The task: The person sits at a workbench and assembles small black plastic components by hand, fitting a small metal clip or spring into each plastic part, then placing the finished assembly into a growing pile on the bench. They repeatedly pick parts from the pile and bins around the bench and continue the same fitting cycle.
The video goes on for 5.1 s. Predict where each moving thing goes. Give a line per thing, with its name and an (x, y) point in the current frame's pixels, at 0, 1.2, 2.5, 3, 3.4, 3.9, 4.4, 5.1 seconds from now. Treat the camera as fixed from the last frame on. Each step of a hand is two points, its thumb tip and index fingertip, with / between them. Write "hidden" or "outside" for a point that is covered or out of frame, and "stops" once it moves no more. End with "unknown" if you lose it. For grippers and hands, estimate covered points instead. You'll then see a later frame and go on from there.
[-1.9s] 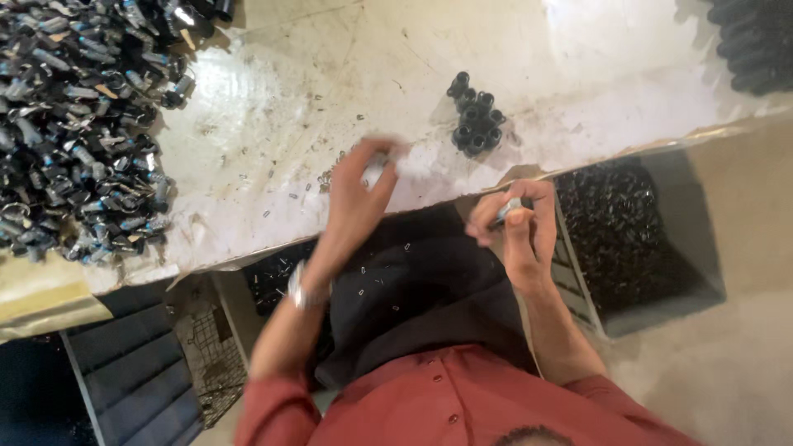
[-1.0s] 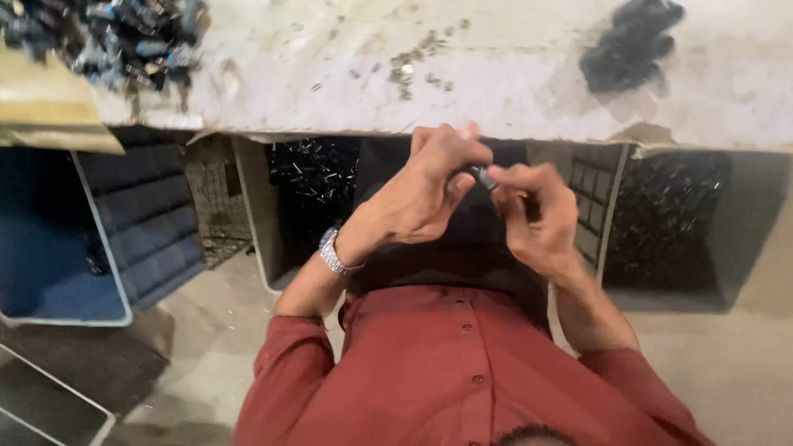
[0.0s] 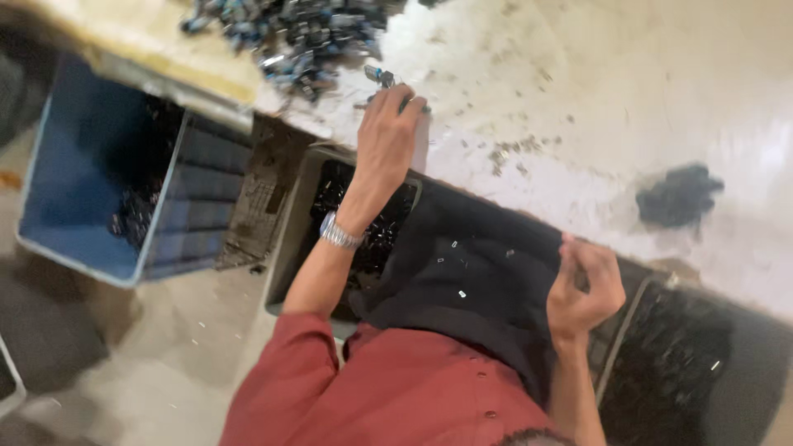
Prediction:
lock cylinder with keys: hidden (641, 298) (545, 242) (570, 244) (575, 256) (578, 268) (581, 273) (585, 278)
lock cylinder with keys: (382, 77) (425, 98) stops
left hand: (411, 117)/(416, 97) (619, 236)/(623, 214) (548, 250)/(559, 238) (564, 255)/(579, 233) (567, 266)/(583, 243) (571, 279)/(580, 252) (570, 282)/(577, 255) (577, 289)/(579, 265)
right hand: (565, 240)/(566, 233) (648, 300)/(635, 288) (652, 277)/(673, 263) (696, 268)/(705, 265) (702, 260)/(705, 269) (589, 271)/(603, 271) (599, 278)/(606, 280) (607, 286)/(606, 279)

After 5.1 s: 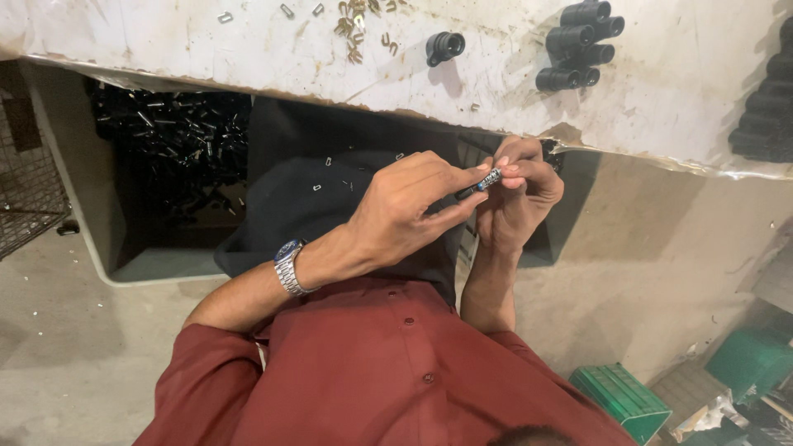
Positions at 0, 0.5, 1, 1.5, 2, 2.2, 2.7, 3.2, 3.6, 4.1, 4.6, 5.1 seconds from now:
lock cylinder with keys: (486, 181) (480, 173) (435, 145) (456, 162) (457, 164) (459, 167) (496, 164) (439, 161) (329, 178) hidden hidden hidden
black plastic lock housing: (445, 47) (445, 47) (445, 47) (445, 47) (445, 47) (445, 47) (446, 50) (414, 145) (293, 157) hidden hidden hidden
lock cylinder with keys: outside outside outside outside outside outside outside outside outside outside (203, 4) (387, 142)
left hand: (480, 200)/(481, 173) (469, 195)/(477, 168) (432, 160)/(434, 128) (444, 175)/(451, 160) (432, 183)/(452, 165) (435, 184)/(457, 168) (471, 71)/(484, 18) (407, 157)/(440, 111) (299, 149)/(309, 121) outside (243, 37)/outside (385, 157)/(383, 123)
right hand: (508, 181)/(505, 170) (507, 157)/(516, 155) (471, 141)/(483, 122) (471, 162)/(482, 160) (459, 167)/(472, 169) (459, 171)/(473, 157) (515, 157)/(490, 144) (444, 169)/(451, 148) (370, 171)/(381, 135) (431, 138)/(436, 133) (428, 127)/(440, 109) (410, 140)/(423, 137)

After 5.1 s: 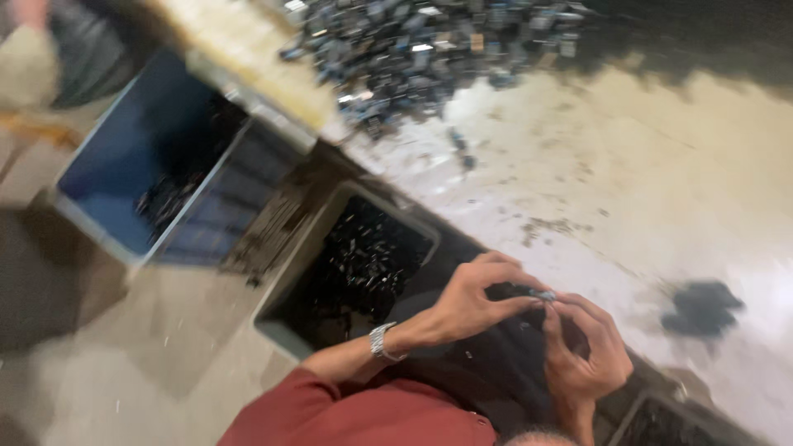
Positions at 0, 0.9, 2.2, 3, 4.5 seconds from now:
lock cylinder with keys: (538, 295) (599, 376) (599, 356) hidden hidden
lock cylinder with keys: (461, 149) (461, 149) (461, 149) (461, 149) (633, 391)
left hand: (532, 305)/(538, 288) (576, 322)/(576, 321) (569, 335)/(626, 320) (466, 153)/(450, 141) (627, 344)/(666, 329)
right hand: (552, 304)/(562, 304) (596, 383)/(596, 371) (607, 369)/(616, 363) (533, 300)/(545, 284) (653, 405)/(644, 386)

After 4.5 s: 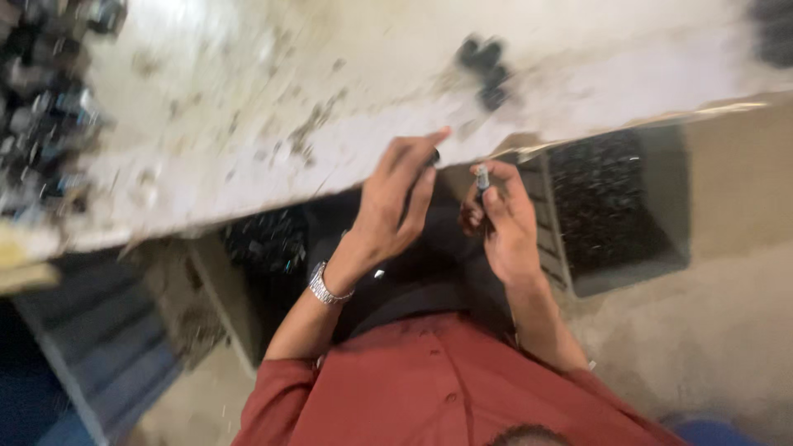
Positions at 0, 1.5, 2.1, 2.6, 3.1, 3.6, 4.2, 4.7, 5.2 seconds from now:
lock cylinder with keys: (482, 183) (362, 221) (376, 211) (387, 210) (389, 209) (403, 220) (393, 198) (326, 242) hidden
black plastic lock housing: (432, 157) (331, 147) (331, 147) (331, 147) (331, 147) (331, 147) (361, 202) (270, 245) hidden
left hand: (432, 170)/(440, 131) (329, 229)/(338, 219) (355, 219)/(362, 211) (363, 218)/(370, 213) (371, 223)/(372, 217) (343, 191)/(333, 181) (362, 211)/(333, 177) (269, 241)/(263, 211) (100, 120)/(75, 97)
right hand: (492, 191)/(481, 177) (386, 230)/(387, 208) (409, 212)/(400, 208) (385, 212)/(387, 205) (386, 213)/(389, 208) (396, 222)/(391, 212) (397, 200)/(396, 190) (356, 222)/(343, 200) (381, 192)/(374, 175)

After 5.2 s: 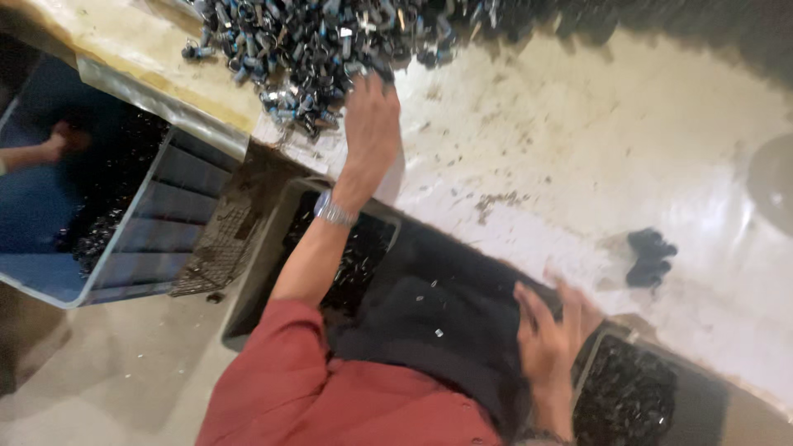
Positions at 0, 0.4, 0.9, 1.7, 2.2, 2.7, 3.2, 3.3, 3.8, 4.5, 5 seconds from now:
lock cylinder with keys: hidden (418, 146) (509, 278) (532, 296) (561, 325) (629, 375) (586, 354) (577, 344) (509, 335) hidden hidden
black plastic lock housing: hidden hidden hidden hidden hidden (655, 251) (564, 313) (551, 313) hidden hidden hidden
lock cylinder with keys: hidden (403, 118) (403, 118) (403, 118) (403, 118) (403, 118) (403, 118) (403, 118) (403, 118) (403, 118) (424, 130)
left hand: (384, 112)/(384, 92) (392, 158)/(425, 153) (504, 284)/(506, 261) (520, 293)/(528, 294) (558, 316)/(564, 321) (647, 262)/(665, 230) (561, 323)/(573, 305) (542, 322)/(573, 301) (484, 339)/(533, 323) (396, 137)/(421, 105) (427, 152)/(423, 138)
right hand: (520, 291)/(530, 276) (536, 280)/(533, 272) (522, 287)/(530, 287) (535, 302)/(547, 304) (561, 326)/(556, 320) (671, 380)/(629, 366) (594, 366)/(580, 329) (584, 360)/(578, 330) (502, 342)/(502, 327) (534, 250)/(543, 240) (537, 272)/(538, 261)

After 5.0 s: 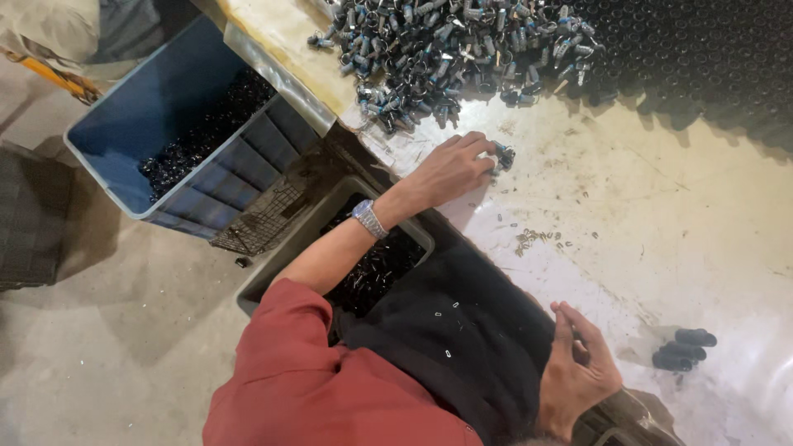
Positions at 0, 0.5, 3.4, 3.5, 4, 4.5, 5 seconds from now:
lock cylinder with keys: (492, 159) (540, 306) (537, 374) (537, 374) (537, 372) (589, 417) (628, 413)
left hand: (490, 178)/(489, 165) (524, 314)/(533, 298) (524, 362)/(554, 377) (526, 355)/(552, 372) (524, 337)/(537, 354) (664, 327)/(672, 312) (713, 339)/(725, 326)
right hand: (564, 316)/(568, 306) (547, 307)/(550, 311) (548, 372)/(554, 371) (548, 371)/(553, 371) (548, 367)/(556, 365) (620, 424)/(601, 407) (633, 428)/(652, 414)

